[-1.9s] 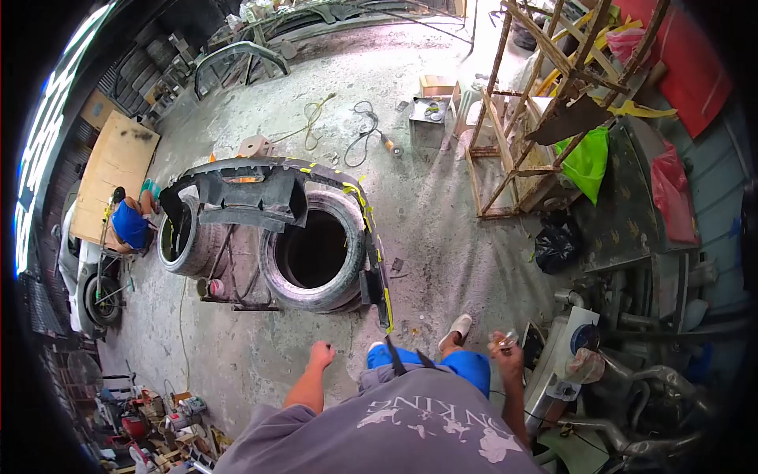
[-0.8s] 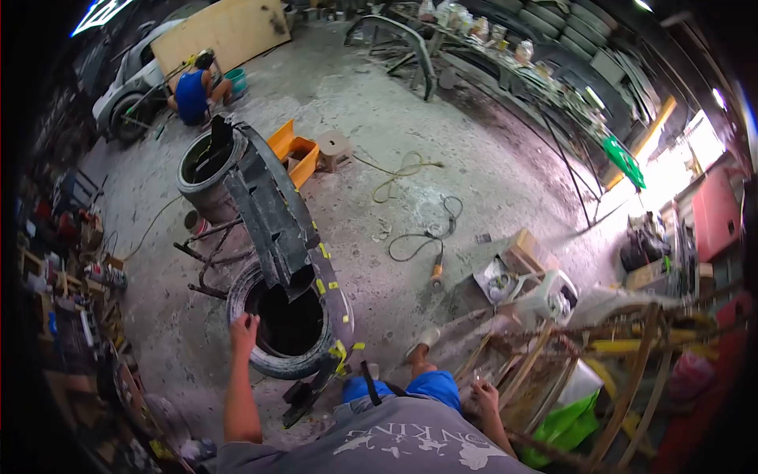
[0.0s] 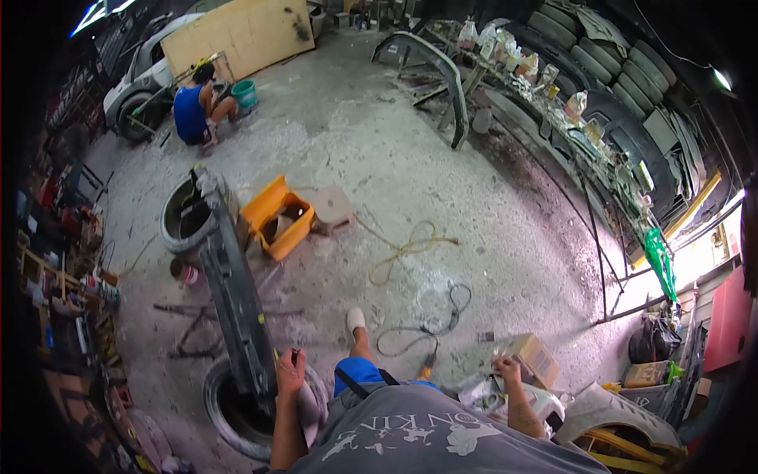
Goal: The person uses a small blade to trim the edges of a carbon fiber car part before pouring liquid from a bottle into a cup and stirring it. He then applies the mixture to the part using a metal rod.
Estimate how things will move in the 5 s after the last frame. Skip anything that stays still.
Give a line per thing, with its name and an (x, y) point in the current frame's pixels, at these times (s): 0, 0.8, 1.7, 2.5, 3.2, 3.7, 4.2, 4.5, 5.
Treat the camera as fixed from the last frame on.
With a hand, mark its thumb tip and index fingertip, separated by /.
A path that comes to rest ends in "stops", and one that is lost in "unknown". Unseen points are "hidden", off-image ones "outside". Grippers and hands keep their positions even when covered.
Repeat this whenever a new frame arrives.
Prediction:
clear cup cut from a plastic bottle: (499, 359) (474, 221) (463, 143) (489, 85) (463, 78) (482, 46) (478, 31) stops
plastic jug of pink resin with rag on handle: hidden hidden (469, 38) (469, 38) (473, 37) (473, 25) (462, 24) stops
left hand: (301, 349)/(298, 353) (319, 218)/(313, 225) (394, 74)/(392, 74) (465, 27)/(462, 24) (473, 31)/(475, 32) (476, 20)/(477, 20) (466, 22)/(467, 22) stops
right hand: (495, 357)/(494, 359) (473, 215)/(471, 222) (460, 138)/(460, 144) (487, 83)/(487, 86) (462, 76)/(461, 81) (481, 45)/(485, 48) (477, 32)/(481, 33) stops

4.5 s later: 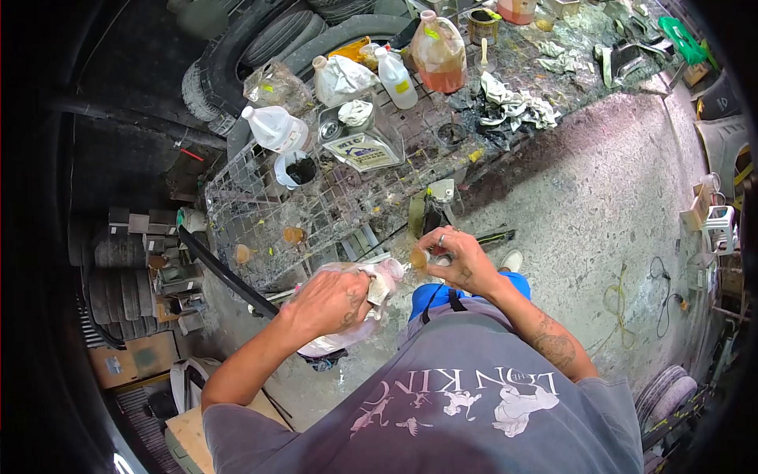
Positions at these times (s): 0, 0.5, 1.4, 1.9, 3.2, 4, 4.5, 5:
clear cup cut from a plastic bottle: (419, 258) (421, 264) (420, 272) (415, 282) (435, 259) (497, 250) (512, 259) (570, 317)
plastic jug of pink resin with rag on handle: (346, 308) (343, 310) (349, 316) (344, 324) (354, 269) (320, 197) stops
left hand: (360, 297)/(351, 292) (373, 297)/(360, 292) (369, 305)/(362, 299) (368, 311)/(358, 307) (334, 259)/(338, 253) (294, 190)/(296, 199) (316, 233)/(316, 238) (442, 270)/(443, 271)
right hand: (426, 263)/(424, 243) (427, 272)/(425, 251) (428, 280)/(424, 258) (422, 290)/(421, 269) (443, 270)/(441, 242) (496, 260)/(503, 235) (508, 274)/(515, 250) (566, 329)/(574, 308)

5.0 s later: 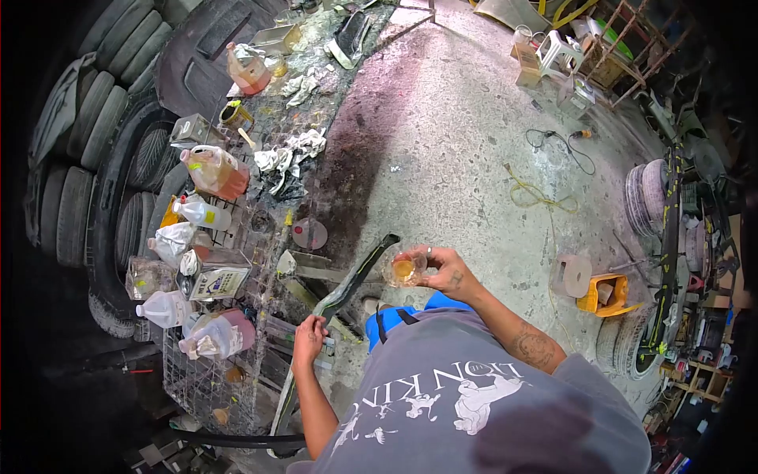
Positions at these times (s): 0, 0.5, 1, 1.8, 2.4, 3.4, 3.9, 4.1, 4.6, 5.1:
clear cup cut from a plastic bottle: (404, 269) (444, 254) (356, 294) (294, 303) (273, 324) (281, 333) (285, 334) (277, 328) (292, 297) (322, 296)
plastic jug of pink resin with rag on handle: (220, 335) (220, 335) (220, 335) (224, 345) (266, 385) (260, 391) (264, 390) (264, 380) (226, 349) (217, 333)
left hand: (316, 319)/(321, 319) (343, 343)/(348, 336) (202, 356)/(206, 362) (209, 345)/(209, 338) (262, 370)/(256, 373) (267, 368)/(261, 376) (265, 373)/(260, 379) (258, 378)/(254, 382) (204, 359)/(206, 352) (199, 345)/(204, 343)
right hand: (410, 280)/(402, 259) (451, 262)/(442, 236) (357, 304)/(349, 284) (302, 308)/(290, 291) (283, 324)/(270, 314) (289, 331)/(278, 320) (292, 332)/(281, 323) (285, 329)/(273, 319) (296, 306)/(286, 288) (323, 305)/(314, 288)

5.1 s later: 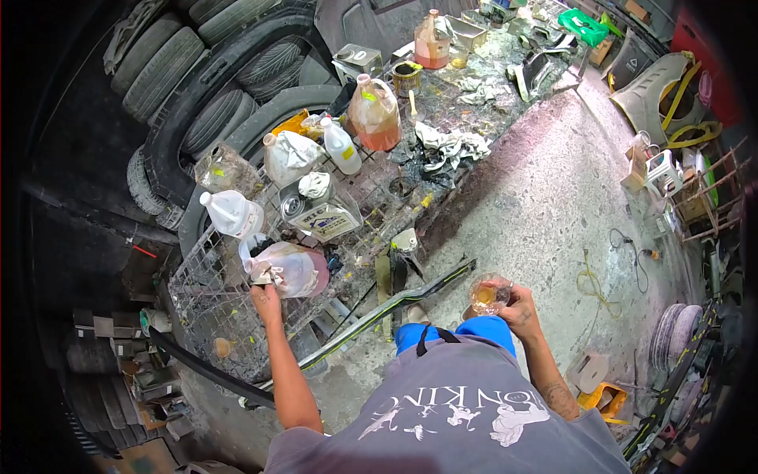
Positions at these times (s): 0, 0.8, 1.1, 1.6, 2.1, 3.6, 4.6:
clear cup cut from a plastic bottle: (489, 295) (520, 306) (545, 322) (544, 319) (537, 313) (582, 343) (591, 325)
small white bottle with yellow label: (340, 146) (336, 137) (336, 145) (335, 133) (432, 191) (532, 350) (534, 333)
left hand: (267, 274)/(274, 273) (349, 134)/(343, 136) (340, 120)/(339, 130) (330, 106)/(328, 110) (442, 160)/(431, 178) (578, 356)/(573, 349) (561, 334)/(551, 333)
right hand: (487, 303)/(484, 284) (520, 312)/(524, 291) (540, 330)/(546, 312) (538, 332)/(546, 311) (536, 329)/(540, 306) (584, 355)/(587, 335) (591, 340)/(593, 312)

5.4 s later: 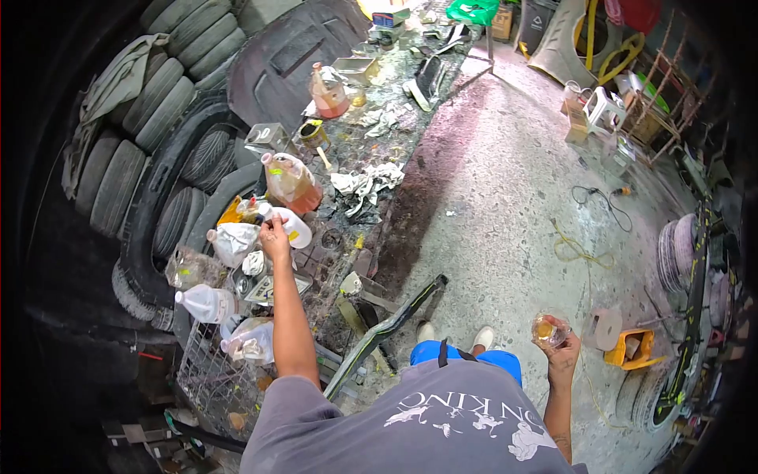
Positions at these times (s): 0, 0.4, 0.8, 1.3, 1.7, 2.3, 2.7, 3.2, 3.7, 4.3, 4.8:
clear cup cut from a plastic bottle: (548, 331) (539, 346) (525, 335) (535, 339) (540, 337) (564, 316) (637, 302) (667, 271) (683, 211) (704, 201) (717, 205)
left hand: (275, 212)/(280, 218) (283, 227)/(280, 230) (281, 228)/(282, 229) (331, 240)/(325, 234) (350, 245)/(345, 236) (395, 249)/(396, 235) (494, 249)/(494, 242) (516, 246)/(513, 241) (590, 166)/(585, 163) (601, 183)/(599, 181) (636, 173)/(633, 172)
right hand: (534, 339)/(547, 317) (524, 352)/(539, 333) (522, 346)/(532, 325) (533, 349)/(545, 328) (539, 350)/(549, 329) (561, 327)/(572, 306) (633, 312)/(639, 298) (665, 275)/(670, 267) (682, 213)/(683, 211) (703, 201)/(704, 200) (715, 201)/(716, 206)

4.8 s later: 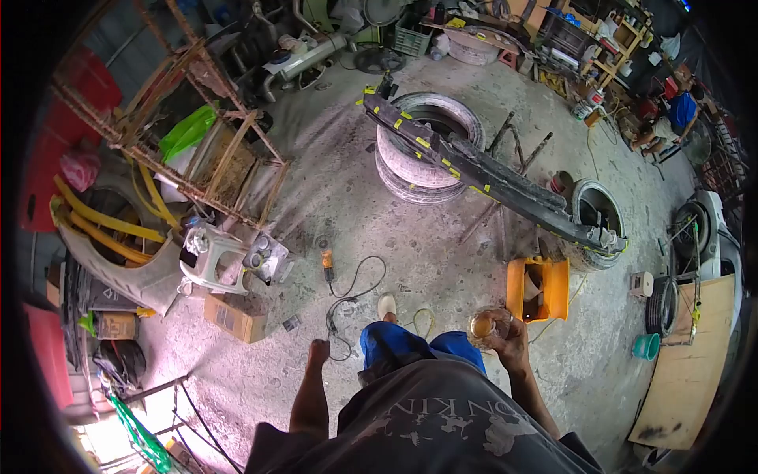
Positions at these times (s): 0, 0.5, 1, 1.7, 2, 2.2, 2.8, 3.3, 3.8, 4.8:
clear cup cut from a plastic bottle: (488, 327) (483, 292) (447, 243) (413, 104) (415, 110) (416, 108) (426, 106) (406, 112) stops
left hand: (328, 340)/(325, 342) (329, 294)/(326, 295) (320, 319)/(317, 323) (317, 265)/(318, 268) (347, 205)/(347, 203) (368, 175)/(364, 168) (400, 149)/(386, 135) (407, 157)/(394, 142) (389, 161)/(388, 158) (383, 172)/(381, 169)
right hand: (479, 339)/(483, 316) (473, 298)/(480, 282) (436, 248)/(443, 234) (408, 115)/(410, 103) (410, 118)/(413, 108) (412, 118)/(413, 107) (424, 122)/(420, 110) (409, 127)/(404, 114) (404, 117)/(403, 115) (406, 130)/(401, 117)

